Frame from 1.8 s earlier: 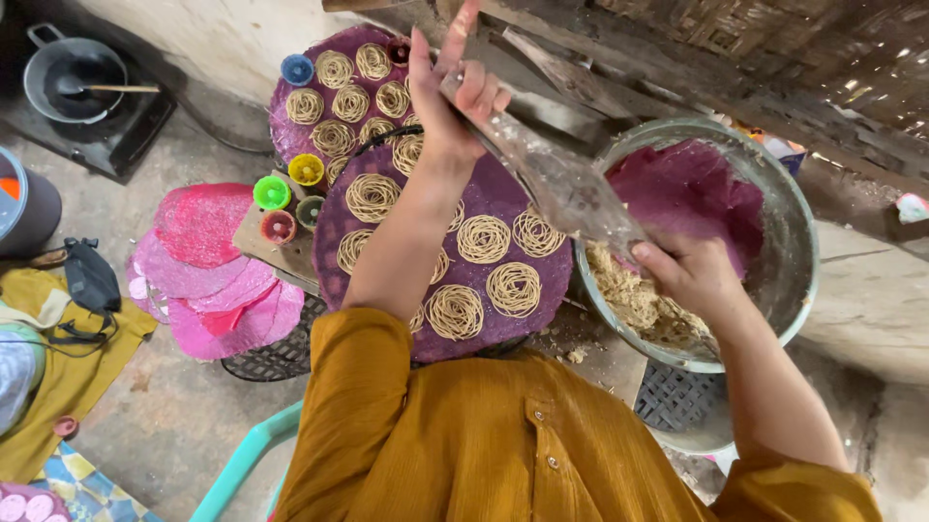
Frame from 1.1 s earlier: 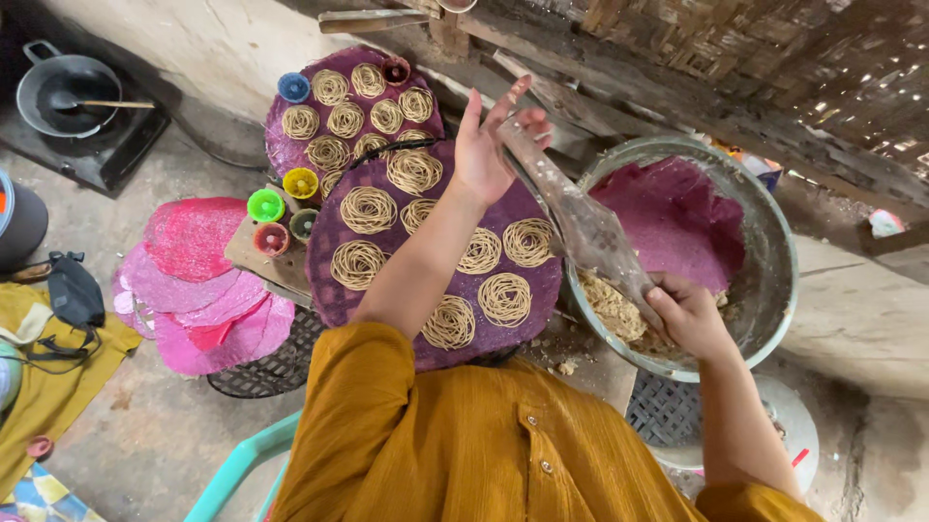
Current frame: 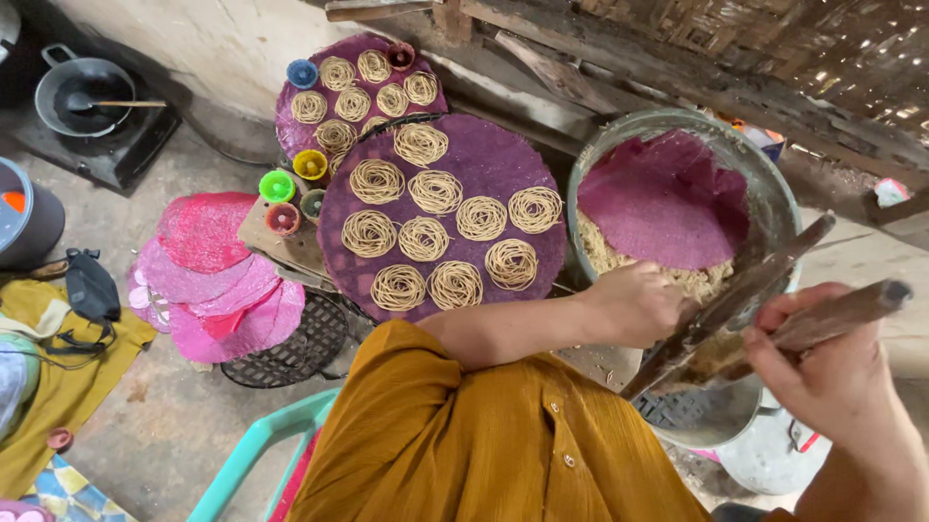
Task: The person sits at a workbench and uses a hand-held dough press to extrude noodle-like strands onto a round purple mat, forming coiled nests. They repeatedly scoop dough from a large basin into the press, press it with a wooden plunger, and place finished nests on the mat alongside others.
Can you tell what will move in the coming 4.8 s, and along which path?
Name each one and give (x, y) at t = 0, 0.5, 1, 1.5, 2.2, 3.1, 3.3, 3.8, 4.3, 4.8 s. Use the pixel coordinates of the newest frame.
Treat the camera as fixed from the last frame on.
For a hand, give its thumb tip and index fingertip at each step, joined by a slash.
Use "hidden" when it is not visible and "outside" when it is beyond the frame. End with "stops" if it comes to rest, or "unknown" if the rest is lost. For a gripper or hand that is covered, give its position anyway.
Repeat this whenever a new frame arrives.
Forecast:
wooden dough press body with metal barrel: (726, 309) (662, 273) (493, 202) (489, 226) (480, 230) (628, 262) (621, 243) (620, 229) (648, 254) (618, 215)
wooden plunger with white peg: (769, 341) (845, 313) (634, 247) (568, 282) (546, 286) (576, 292) (585, 284) (597, 276) (591, 292) (601, 286)
long wooden dough spatula: (731, 343) (731, 343) (727, 363) (687, 307) (638, 297) (866, 266) (769, 288) (880, 273) (795, 277) (810, 266)
left hand: (676, 317)/(674, 311) (672, 294)/(684, 249) (566, 224)/(569, 175) (529, 256)/(532, 213) (507, 258)/(513, 223) (607, 260)/(612, 246) (605, 241)/(608, 224) (598, 229)/(600, 216) (628, 253)/(624, 232) (607, 216)/(605, 203)
right hand: (752, 337)/(777, 325) (909, 368)/(927, 353) (694, 339)/(707, 335) (682, 313)/(674, 301) (622, 309)/(617, 305) (776, 271)/(768, 246) (715, 270)/(714, 255) (838, 276)/(871, 271) (736, 275)/(740, 259) (798, 275)/(828, 265)

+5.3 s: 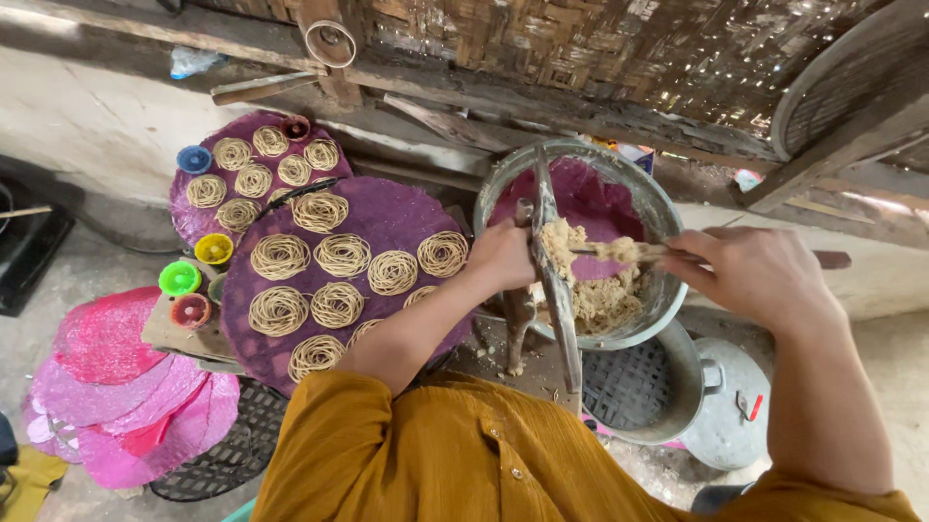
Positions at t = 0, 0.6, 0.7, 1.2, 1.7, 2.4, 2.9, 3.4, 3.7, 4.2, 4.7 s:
wooden dough press body with metal barrel: (550, 254) (520, 239) (523, 235) (549, 252) (527, 239) (545, 230) (544, 230) (518, 221) (480, 199) (465, 235) (476, 227)
wooden plunger with white peg: (520, 304) (544, 286) (548, 296) (522, 303) (516, 303) (539, 298) (534, 299) (534, 298) (525, 281) (574, 256) (531, 218)
long wooden dough spatula: (697, 255) (691, 241) (667, 252) (708, 254) (674, 264) (637, 255) (614, 261) (611, 267) (668, 311) (625, 340) (625, 340)
left hand: (541, 260)/(529, 244) (508, 246)/(506, 228) (513, 247)/(508, 228) (543, 260)/(531, 246) (515, 246)/(511, 231) (527, 234)/(527, 220) (528, 244)/(528, 218) (534, 228)/(530, 205) (511, 224)/(519, 196) (487, 264)/(493, 163) (483, 249)/(484, 220)
right hand: (666, 267)/(676, 247) (671, 248)/(694, 234) (656, 259)/(673, 240) (663, 262)/(685, 256) (641, 262)/(643, 249) (625, 263)/(640, 255) (600, 262)/(615, 253) (611, 284)/(619, 273) (644, 306)/(660, 300) (612, 291)/(553, 265) (529, 287)/(565, 204)

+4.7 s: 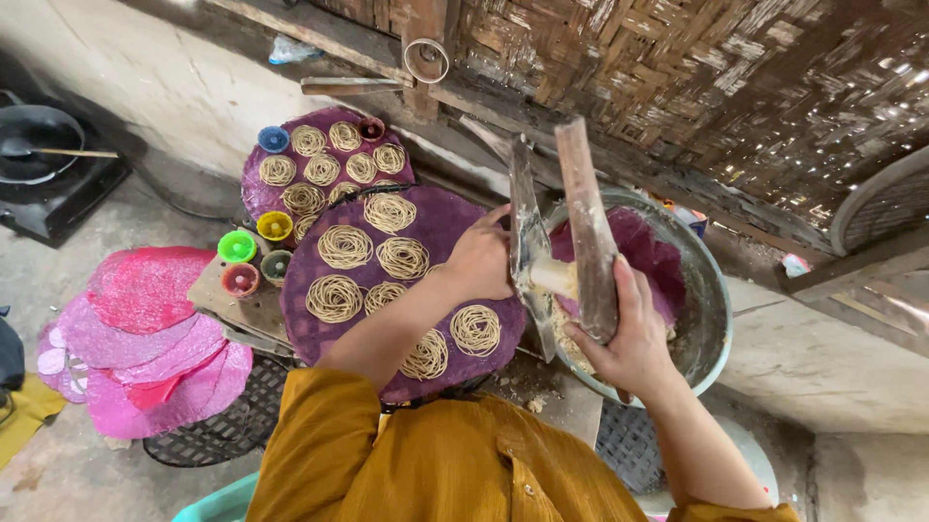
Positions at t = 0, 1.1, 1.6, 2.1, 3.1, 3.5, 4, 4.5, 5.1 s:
wooden dough press body with metal barrel: (527, 258) (498, 218) (497, 225) (491, 219) (497, 244) (550, 211) (644, 263) hidden hidden
wooden plunger with white peg: (588, 261) (537, 189) (529, 201) (530, 199) (534, 234) (586, 195) (692, 270) hidden hidden
left hand: (529, 280)/(536, 253) (415, 75)/(452, 61) (371, 92)/(405, 111) (367, 81)/(395, 103) (486, 232)/(486, 232) (472, 196)/(457, 202) (147, 426)/(184, 407) (235, 384)/(229, 384) (195, 395)/(185, 394)
right hand: (571, 326)/(626, 255) (607, 238)/(549, 242) (597, 255)/(574, 261) (601, 265)/(583, 250) (584, 297)/(567, 280) (607, 284)/(586, 269) (679, 347)/(664, 310) (607, 294)/(604, 268) (484, 300)/(502, 293)

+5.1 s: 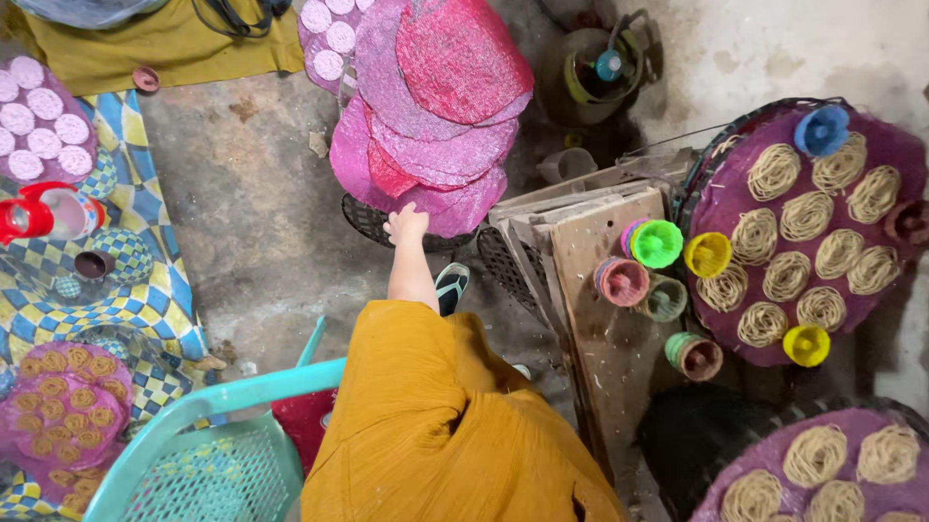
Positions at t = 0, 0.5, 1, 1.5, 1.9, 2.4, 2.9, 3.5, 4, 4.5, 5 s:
round pink-purple mesh mat: (438, 152) (441, 147) (441, 157) (470, 159) (870, 299) (798, 438) (767, 432) outside stops
left hand: (426, 207)/(415, 190) (450, 186)/(444, 167) (435, 200)/(431, 188) (448, 135)/(468, 132) (877, 359)/outside outside outside outside outside outside outside

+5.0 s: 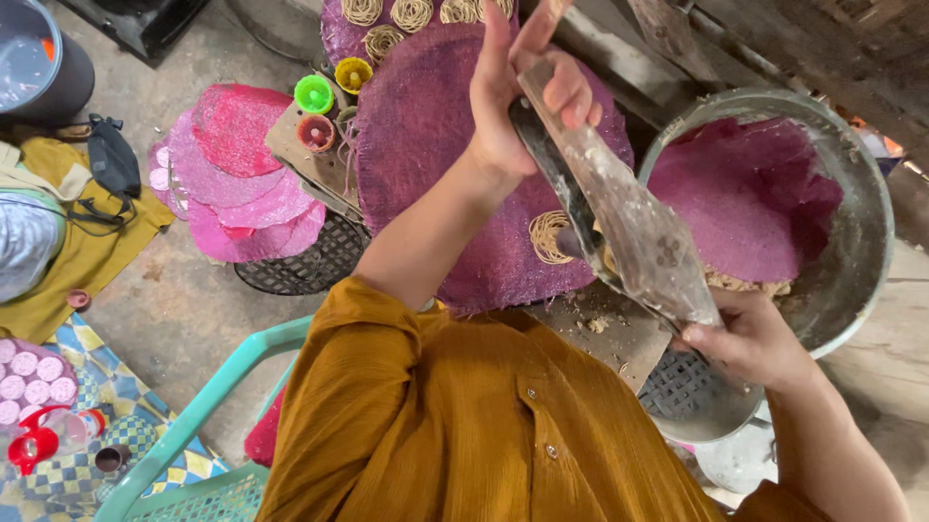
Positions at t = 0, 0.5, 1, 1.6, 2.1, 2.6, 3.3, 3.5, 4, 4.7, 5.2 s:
wooden dough press body with metal barrel: (592, 239) (625, 223) (522, 218) (534, 231) (528, 254) (542, 218) (643, 160) (688, 130) (740, 277) (636, 151) (544, 184)
wooden plunger with white peg: (642, 239) (675, 220) (563, 204) (587, 236) (570, 255) (580, 218) (689, 154) (736, 128) (862, 332) (836, 264) (687, 271)
long wooden dough spatula: (765, 375) (765, 375) (765, 375) (765, 375) (765, 375) (765, 375) (765, 375) (765, 375) (765, 375) (731, 327) (779, 318)
left hand: (487, 19)/outside (553, 3)/outside (399, 17)/(458, 7) (385, 35)/(451, 29) (386, 79)/(463, 46) (416, 18)/(520, 1) (614, 179)/(612, 146) (653, 172)/(647, 154) (677, 281)/(682, 268) (701, 195)/(718, 164) (598, 232)/(612, 200)
right hand: (693, 332)/(678, 312) (736, 318)/(688, 305) (635, 261)/(609, 293) (666, 293)/(652, 301) (641, 311)/(629, 291) (653, 278)/(629, 265) (727, 242)/(648, 241) (777, 181)/(725, 158) (841, 327)/(927, 287) (726, 322)/(742, 319) (742, 305)/(734, 300)

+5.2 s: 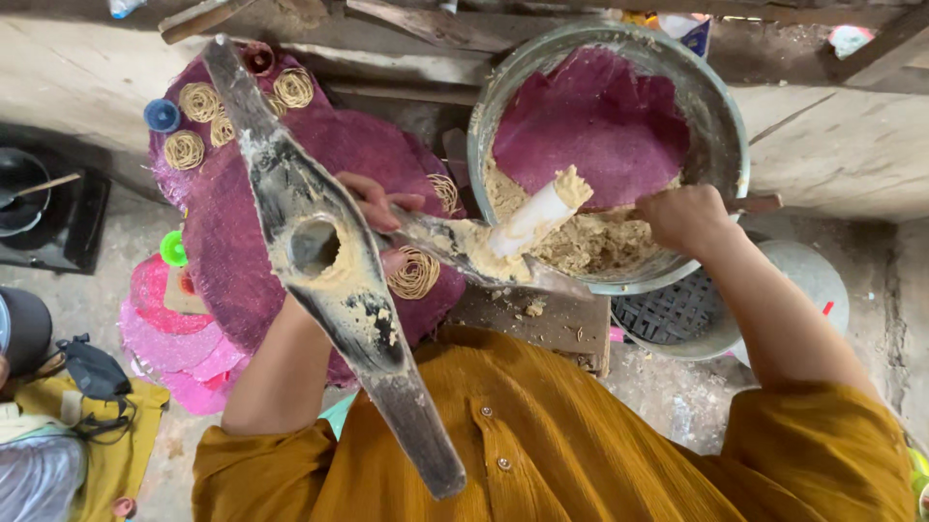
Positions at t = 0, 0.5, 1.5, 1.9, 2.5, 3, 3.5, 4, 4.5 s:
wooden dough press body with metal barrel: (319, 251) (365, 270) (403, 246) (524, 207) (539, 180) (544, 170) (529, 164) (553, 158) (545, 151)
wooden plunger with white peg: (501, 249) (494, 271) (478, 273) (505, 269) (505, 251) (506, 245) (507, 247) (544, 245) (538, 238)
long wooden dough spatula: (697, 209) (632, 209) (678, 242) (706, 182) (699, 210) (772, 173) (762, 193) (634, 206) (639, 216)
left hand: (408, 258)/(389, 231) (426, 286)/(409, 239) (439, 278)/(432, 229) (533, 227)/(524, 197) (536, 203)/(521, 176) (537, 194)/(525, 170) (524, 179)/(514, 152) (557, 176)/(555, 137) (552, 169)/(546, 140)
right hand: (653, 217)/(647, 215) (604, 225)/(596, 219) (662, 255)/(654, 243) (735, 217)/(713, 188) (620, 202)/(604, 182) (714, 193)/(723, 158) (692, 189)/(706, 184) (641, 223)/(645, 213) (639, 221)/(656, 213)

